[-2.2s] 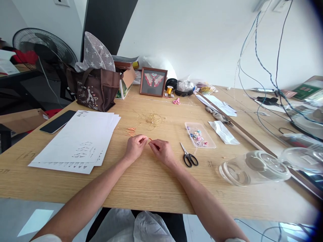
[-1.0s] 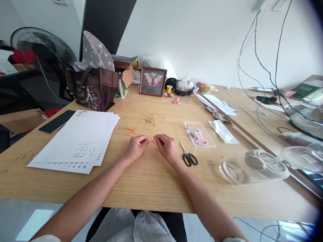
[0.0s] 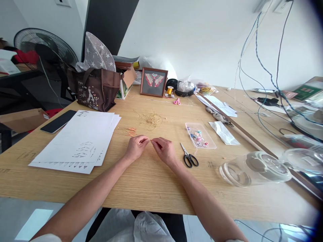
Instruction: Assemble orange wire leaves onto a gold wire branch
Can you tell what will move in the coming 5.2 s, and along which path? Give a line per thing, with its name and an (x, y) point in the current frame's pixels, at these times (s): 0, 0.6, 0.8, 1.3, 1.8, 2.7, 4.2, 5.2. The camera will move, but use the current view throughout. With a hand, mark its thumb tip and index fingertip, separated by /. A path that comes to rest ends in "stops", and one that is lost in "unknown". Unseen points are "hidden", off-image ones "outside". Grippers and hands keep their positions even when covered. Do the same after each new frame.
orange thread-wrapped wire leaf: (151, 141) (152, 138) (151, 137) (155, 146) (152, 138) (154, 141) (151, 138) (151, 137)
right hand: (153, 142)/(151, 144) (152, 142)/(150, 146) (151, 143)/(149, 147) (159, 137)/(156, 140) (150, 144)/(147, 147) (154, 140)/(152, 144) (149, 145)/(146, 147) (150, 144)/(146, 147)

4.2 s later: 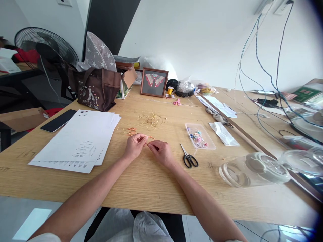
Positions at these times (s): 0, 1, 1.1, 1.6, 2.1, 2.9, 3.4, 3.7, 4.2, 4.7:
left hand: (148, 137)/(147, 142) (148, 136)/(148, 140) (148, 137)/(148, 140) (152, 142)/(152, 144) (148, 137)/(147, 141) (153, 142)/(153, 145) (151, 138)/(152, 145) (151, 138)/(151, 144) stops
right hand: (149, 145)/(146, 147) (150, 144)/(146, 147) (150, 144)/(145, 146) (156, 140)/(153, 143) (150, 144)/(147, 147) (156, 139)/(155, 143) (154, 139)/(153, 140) (155, 138)/(153, 140) (155, 138)/(154, 141) (152, 140)/(150, 142)

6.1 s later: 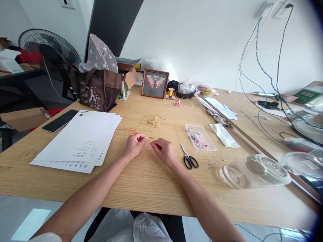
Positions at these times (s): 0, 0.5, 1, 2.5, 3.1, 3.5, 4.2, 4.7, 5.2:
orange thread-wrapped wire leaf: (150, 138) (158, 146) (151, 137) (156, 147) (151, 137) (152, 142) (152, 137) (153, 143) (152, 138)
left hand: (148, 138)/(147, 141) (155, 146)/(154, 148) (148, 137)/(147, 141) (154, 146)/(153, 148) (148, 136)/(147, 140) (150, 142)/(150, 144) (148, 137)/(147, 141) (152, 144)/(152, 145) (149, 137)/(149, 141)
right hand: (153, 144)/(150, 147) (158, 139)/(156, 141) (151, 146)/(148, 148) (158, 139)/(155, 142) (151, 145)/(148, 147) (155, 142)/(152, 145) (151, 145)/(148, 147) (155, 142)/(153, 144) (152, 143)/(150, 146)

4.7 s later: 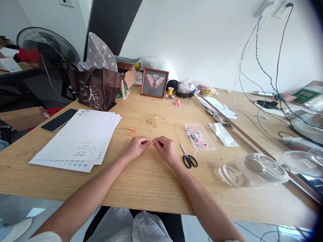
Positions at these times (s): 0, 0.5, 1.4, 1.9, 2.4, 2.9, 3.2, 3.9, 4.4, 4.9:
left hand: (151, 143)/(151, 145) (148, 136)/(148, 140) (153, 142)/(153, 145) (148, 137)/(147, 139) (153, 144)/(154, 146) (148, 137)/(148, 140) (148, 138)/(147, 142) (149, 137)/(149, 141) (148, 138)/(148, 140) (151, 140)/(151, 142)
right hand: (154, 141)/(152, 144) (151, 142)/(150, 146) (156, 139)/(154, 143) (150, 144)/(147, 146) (157, 139)/(154, 142) (150, 144)/(147, 146) (151, 144)/(150, 150) (152, 142)/(150, 146) (150, 144)/(149, 150) (154, 140)/(153, 144)

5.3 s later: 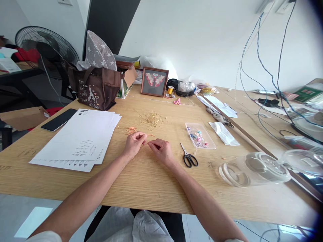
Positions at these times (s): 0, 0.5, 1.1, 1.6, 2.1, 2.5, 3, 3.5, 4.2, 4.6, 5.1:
orange thread-wrapped wire leaf: (151, 135) (154, 145) (151, 136) (155, 145) (151, 135) (150, 139) stops
left hand: (147, 135)/(147, 138) (153, 143)/(153, 145) (147, 136)/(147, 138) (153, 144)/(153, 146) (148, 135)/(147, 138) (149, 139)/(150, 142) (149, 136)/(149, 139) (148, 138)/(149, 140) (151, 138)/(151, 140) stops
right hand: (150, 144)/(146, 146) (156, 138)/(154, 142) (150, 144)/(146, 146) (157, 138)/(155, 141) (150, 144)/(146, 146) (152, 143)/(149, 146) (153, 141)/(151, 144) (151, 144)/(149, 148) (152, 140)/(152, 139) stops

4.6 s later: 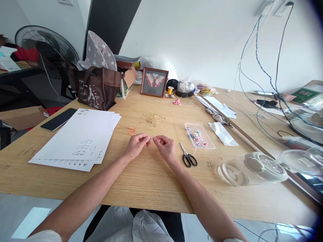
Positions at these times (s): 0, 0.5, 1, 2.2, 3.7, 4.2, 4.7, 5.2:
right hand: (154, 138)/(153, 140) (154, 139)/(153, 141) (150, 144)/(147, 145) (153, 142)/(150, 142) (153, 140)/(151, 144) (151, 143)/(149, 148) (154, 139)/(152, 143) (150, 145)/(148, 148)

